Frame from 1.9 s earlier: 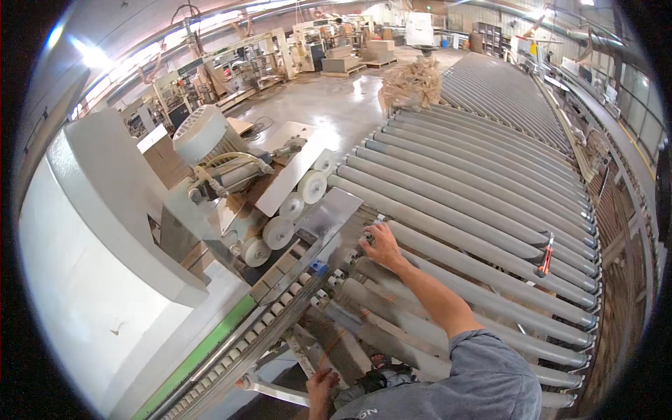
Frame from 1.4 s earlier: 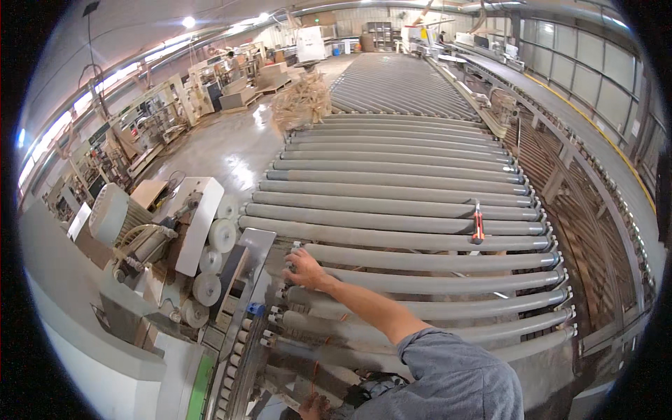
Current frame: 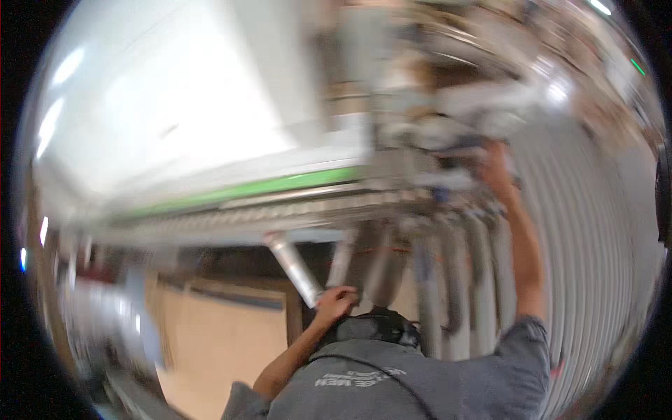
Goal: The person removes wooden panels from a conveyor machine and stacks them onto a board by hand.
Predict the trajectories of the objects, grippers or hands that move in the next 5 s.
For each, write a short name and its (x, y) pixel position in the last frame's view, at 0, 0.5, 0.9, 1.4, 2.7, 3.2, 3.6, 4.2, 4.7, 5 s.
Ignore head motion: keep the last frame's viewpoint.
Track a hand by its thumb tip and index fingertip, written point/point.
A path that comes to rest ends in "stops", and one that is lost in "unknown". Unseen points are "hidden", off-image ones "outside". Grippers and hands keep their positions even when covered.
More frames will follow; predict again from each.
narrow dark wooden panel: (462, 149) (465, 152) (433, 269) (404, 291) (408, 309) (404, 320) (404, 320) (392, 304) (434, 277) (424, 285)
left hand: (353, 296)/(354, 290) (347, 294)/(346, 288) (368, 285)/(361, 270) (392, 283)/(393, 272) (421, 272)/(422, 256) (424, 266)/(421, 262) (423, 266)/(419, 264) (413, 282)/(418, 266) (406, 285)/(411, 269) (403, 284)/(410, 269)
right hand: (477, 165)/(485, 146) (488, 149)/(486, 132) (474, 236)/(476, 216) (427, 277)/(425, 265) (461, 200)/(461, 194) (459, 201)/(460, 196) (457, 200)/(458, 195) (460, 208)/(459, 200) (453, 211)/(451, 204) (453, 211)/(449, 204)

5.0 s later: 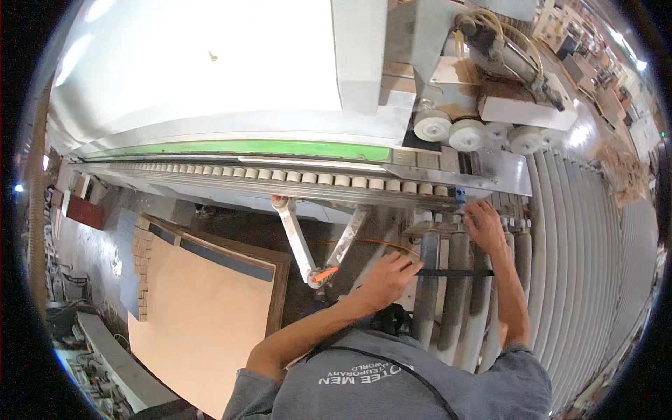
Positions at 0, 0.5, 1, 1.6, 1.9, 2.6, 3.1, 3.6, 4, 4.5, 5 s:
narrow dark wooden panel: (452, 273) (460, 274) (460, 275) (458, 273) (459, 278) (457, 253) (462, 247) (468, 251) (458, 255) stops
narrow dark wooden panel: (420, 142) (420, 142) (475, 158) (459, 250) (460, 272) (455, 252) (458, 251) (464, 252) (459, 252) stops
left hand: (407, 277)/(419, 263) (410, 277)/(422, 262) (409, 278)/(420, 262) (420, 268)/(430, 238) (413, 272)/(421, 251) (423, 256)/(427, 236) (433, 254)/(430, 232) (427, 253)/(431, 237) (419, 257)/(425, 239) stops
right hand: (469, 217)/(468, 210) (493, 184)/(496, 171) (496, 176)/(500, 157) (490, 265)/(489, 255) (503, 273)/(500, 261) (511, 243)/(513, 231) (510, 239)/(507, 230) (512, 238)/(505, 232) (509, 241)/(499, 240) (500, 236)/(496, 234) (502, 238)/(497, 238)

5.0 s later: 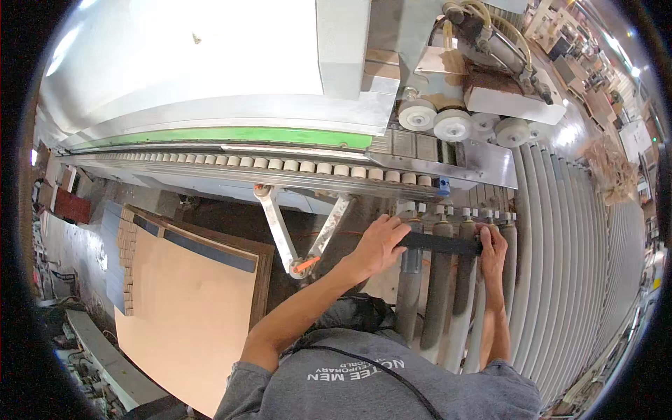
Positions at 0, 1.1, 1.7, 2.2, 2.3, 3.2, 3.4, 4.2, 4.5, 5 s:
narrow dark wooden panel: (439, 245) (441, 241) (436, 235) (440, 245) (439, 245) (260, 328) (235, 319) (158, 332) (145, 328) (111, 298)
narrow dark wooden panel: (439, 243) (442, 239) (437, 233) (440, 243) (439, 243) (259, 326) (233, 317) (158, 331) (145, 328) (111, 298)
left hand: (403, 248)/(408, 230) (417, 241)/(418, 222) (415, 245)/(418, 224) (401, 250)/(406, 232) (402, 252)/(406, 232) (228, 320)/(221, 297) (200, 331)/(202, 320) (177, 335)/(178, 332) (161, 333)/(161, 329) (120, 302)/(121, 299)
right hand: (487, 231)/(482, 230) (488, 222)/(484, 226) (495, 223)/(493, 216) (486, 226)/(481, 224) (486, 227)/(480, 226) (324, 317)/(328, 299) (272, 321)/(279, 309) (179, 333)/(188, 327) (172, 320)/(176, 312) (179, 293)/(170, 279)

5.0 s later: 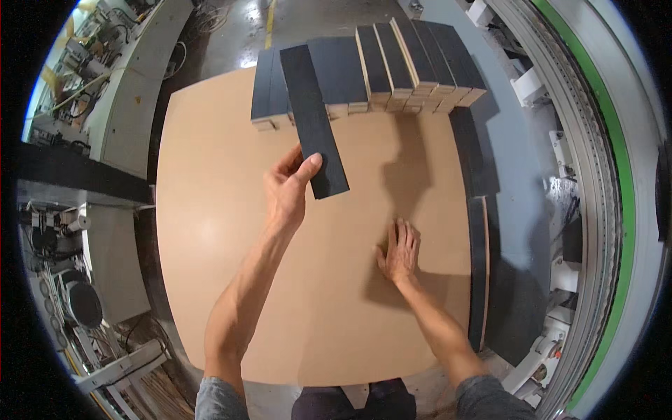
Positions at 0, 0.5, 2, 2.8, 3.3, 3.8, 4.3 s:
narrow dark wooden panel: (313, 122) (366, 59) (351, 70) stops
narrow dark wooden panel: (313, 120) (367, 55) (351, 65) stops
left hand: (319, 157)/(317, 143) (367, 72)/(366, 72) (362, 86)/(345, 81) (377, 103)/(369, 72) (373, 95)/(365, 69) (350, 84)/(345, 72) (352, 92)/(347, 80)

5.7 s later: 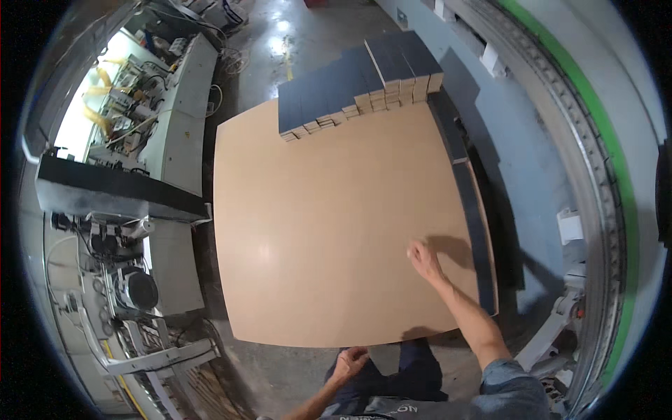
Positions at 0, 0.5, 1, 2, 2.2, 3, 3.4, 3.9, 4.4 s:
left hand: (368, 355)/(367, 351) (341, 357)/(340, 349) (314, 354)/(314, 355) outside outside outside outside outside outside
right hand: (410, 255)/(413, 247) (437, 387)/(442, 381) outside outside outside (538, 413)/(558, 413) (540, 413)/(559, 413) (541, 410)/(558, 412) outside

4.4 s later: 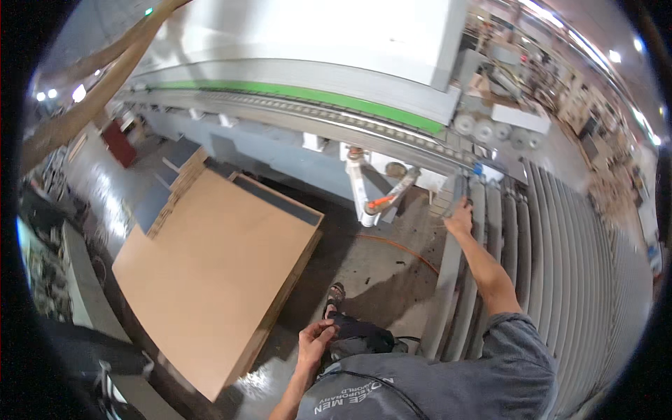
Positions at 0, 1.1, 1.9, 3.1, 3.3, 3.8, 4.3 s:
left hand: (334, 329)/(335, 322) (339, 325)/(338, 320) (342, 327)/(342, 321) outside unknown
right hand: (447, 220)/(468, 197) (456, 210)/(469, 189) (459, 209)/(471, 188) (458, 208)/(470, 187) (458, 206)/(470, 185) (456, 201)/(467, 183) (447, 197)/(459, 182)

